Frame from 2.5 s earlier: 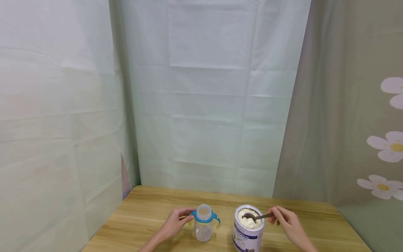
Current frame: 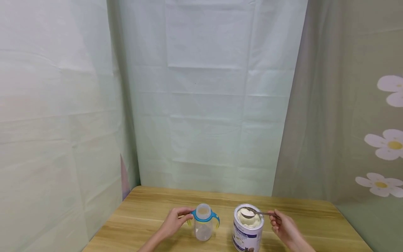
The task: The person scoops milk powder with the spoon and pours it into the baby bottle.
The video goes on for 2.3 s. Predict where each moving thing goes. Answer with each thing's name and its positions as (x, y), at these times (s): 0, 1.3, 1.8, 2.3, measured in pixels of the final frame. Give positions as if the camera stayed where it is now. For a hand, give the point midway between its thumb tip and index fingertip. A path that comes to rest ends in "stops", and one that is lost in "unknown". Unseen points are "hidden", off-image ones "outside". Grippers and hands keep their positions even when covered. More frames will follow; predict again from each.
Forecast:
brown metal spoon: (257, 213) (253, 206) (252, 206) (249, 205)
right hand: (266, 212) (262, 204) (261, 204) (259, 202)

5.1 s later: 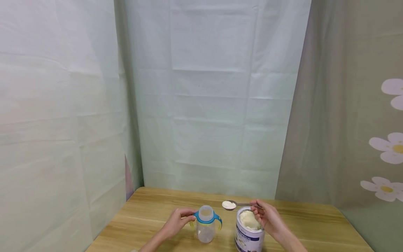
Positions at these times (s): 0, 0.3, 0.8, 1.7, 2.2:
brown metal spoon: (239, 204) (237, 204) (236, 204) (231, 204) (228, 205)
right hand: (247, 203) (246, 203) (245, 203) (239, 203) (236, 203)

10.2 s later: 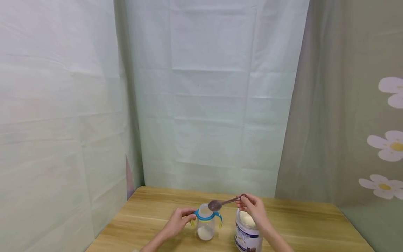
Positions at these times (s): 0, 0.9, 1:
brown metal spoon: (224, 202) (240, 202) (241, 202)
right hand: (232, 198) (249, 199) (250, 199)

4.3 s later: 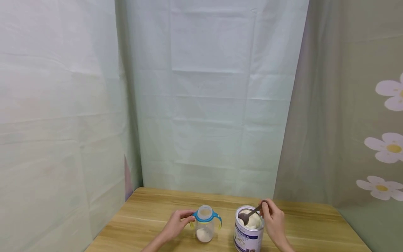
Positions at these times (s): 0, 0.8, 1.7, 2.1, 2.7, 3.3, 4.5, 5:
brown metal spoon: (251, 213) (253, 217) (256, 217) (258, 215) (259, 212) (257, 211) (255, 208) (254, 207)
right hand: (255, 205) (259, 209) (263, 212) (264, 214) (265, 213) (264, 210) (262, 206) (262, 205)

